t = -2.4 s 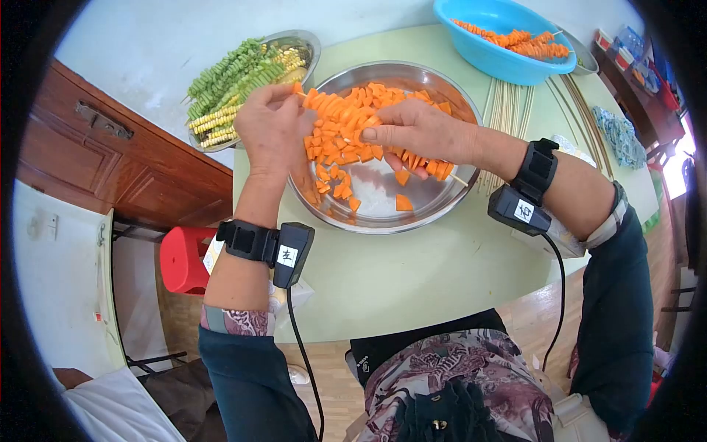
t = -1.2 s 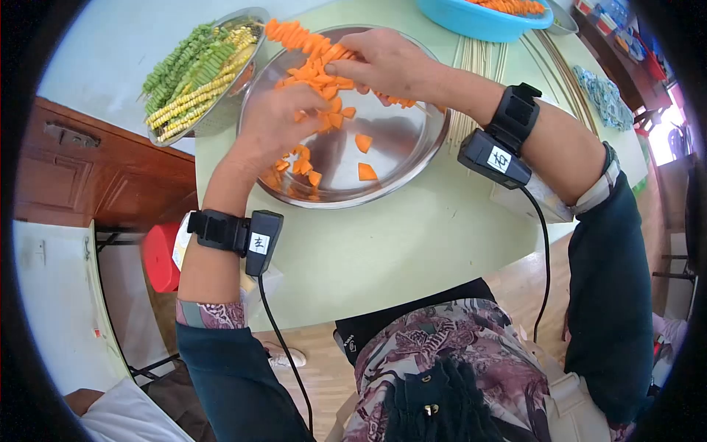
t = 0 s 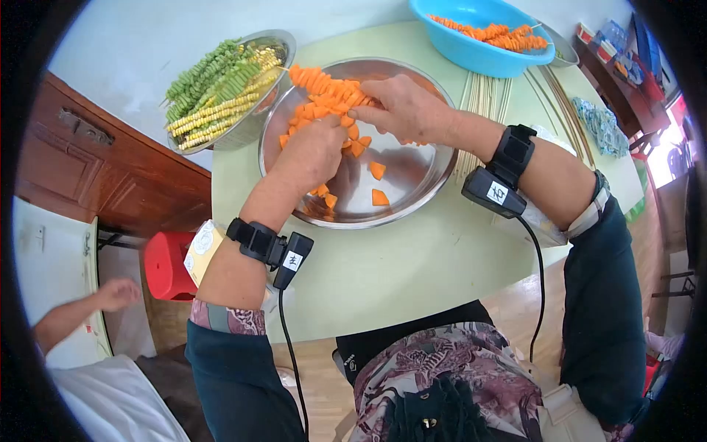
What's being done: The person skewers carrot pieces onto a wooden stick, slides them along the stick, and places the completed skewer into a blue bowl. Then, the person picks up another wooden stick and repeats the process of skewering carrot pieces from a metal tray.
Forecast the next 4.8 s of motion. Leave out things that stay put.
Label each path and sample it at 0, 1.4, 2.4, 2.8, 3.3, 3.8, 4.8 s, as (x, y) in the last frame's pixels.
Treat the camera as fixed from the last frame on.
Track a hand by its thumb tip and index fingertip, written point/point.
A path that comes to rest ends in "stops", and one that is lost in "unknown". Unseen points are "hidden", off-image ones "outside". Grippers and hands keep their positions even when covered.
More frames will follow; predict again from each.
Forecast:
wooden skewer with carrot pieces: (362, 105) (364, 109) (362, 114) (361, 116) (362, 117) (360, 125) (364, 119)
left hand: (336, 146)/(339, 143) (282, 96)/(285, 90) (268, 93)/(268, 85) (268, 93)/(267, 85) (270, 91)/(270, 81) (269, 93)/(271, 82) (281, 99)/(282, 88)
right hand: (353, 110)/(375, 109) (360, 124)/(374, 113) (359, 131)/(373, 119) (359, 134)/(377, 124) (361, 133)/(373, 121) (355, 137)/(373, 138) (367, 135)/(387, 124)

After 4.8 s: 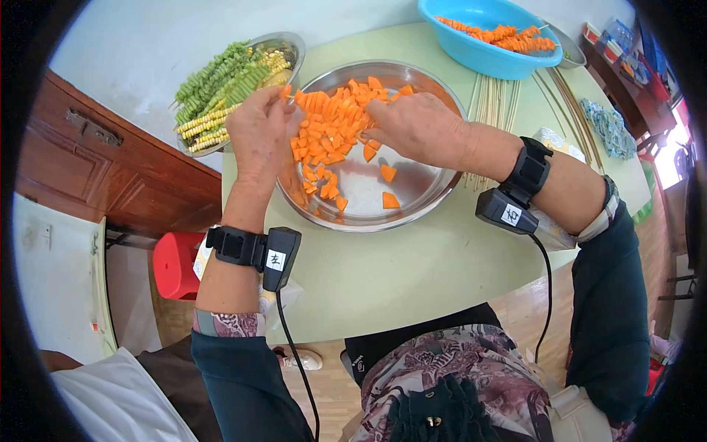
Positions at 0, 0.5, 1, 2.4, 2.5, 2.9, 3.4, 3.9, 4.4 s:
wooden skewer with carrot pieces: (368, 120) (368, 128) (367, 123) (384, 75) (383, 75) (383, 81) (366, 101) (364, 112) (360, 111)
small carrot piece: (286, 92) (287, 94) (293, 93) (305, 17) (305, 16) (303, 33) hidden hidden hidden
small carrot piece: hidden hidden hidden hidden hidden (336, 140) (270, 86) stops
left hand: (285, 101)/(286, 90) (285, 100)/(287, 90) (288, 98)/(293, 92) (346, 145)/(364, 129) (345, 146)/(360, 131) (332, 142)/(341, 136) (268, 90)/(268, 79) (273, 92)/(275, 80) (275, 92)/(275, 82)
right hand: (371, 136)/(391, 126) (356, 134)/(379, 144) (364, 135)/(385, 125) (364, 78)/(383, 74) (361, 78)/(381, 72) (368, 91)/(385, 87) (373, 114)/(385, 103) (371, 126)/(386, 115) (371, 126)/(388, 118)

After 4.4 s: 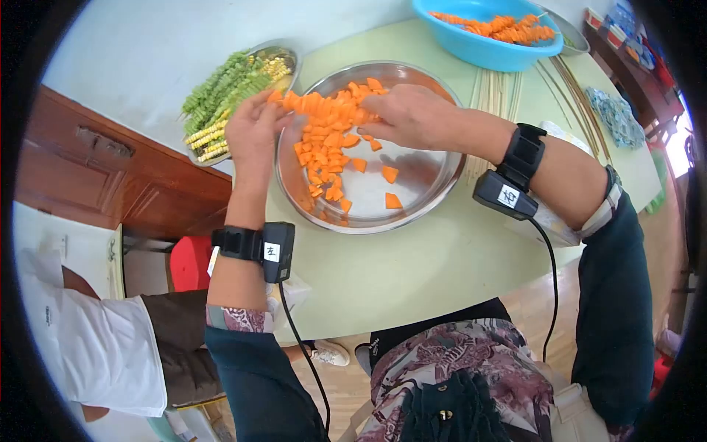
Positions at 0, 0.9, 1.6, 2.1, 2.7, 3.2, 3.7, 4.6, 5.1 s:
wooden skewer with carrot pieces: (357, 115) (358, 126) (360, 117) (372, 101) (343, 96) (352, 86) (355, 97) (337, 94) (339, 104)
small carrot piece: (274, 97) (276, 97) (288, 99) (299, 74) (255, 70) (267, 56) (273, 75) hidden hidden
left hand: (274, 101)/(274, 92) (276, 106)/(278, 93) (284, 107)/(288, 94) (283, 109)/(276, 85) (316, 117)/(319, 107) (310, 123)/(314, 111) (323, 144)/(335, 131) (268, 99)/(274, 90) (257, 98)/(259, 92)
right hand: (367, 129)/(384, 119) (354, 138)/(374, 137) (363, 134)/(386, 124) (369, 113)/(384, 108) (356, 117)/(351, 88) (359, 105)/(357, 82) (359, 110)/(362, 94) (358, 114)/(358, 95) (362, 125)/(362, 102)

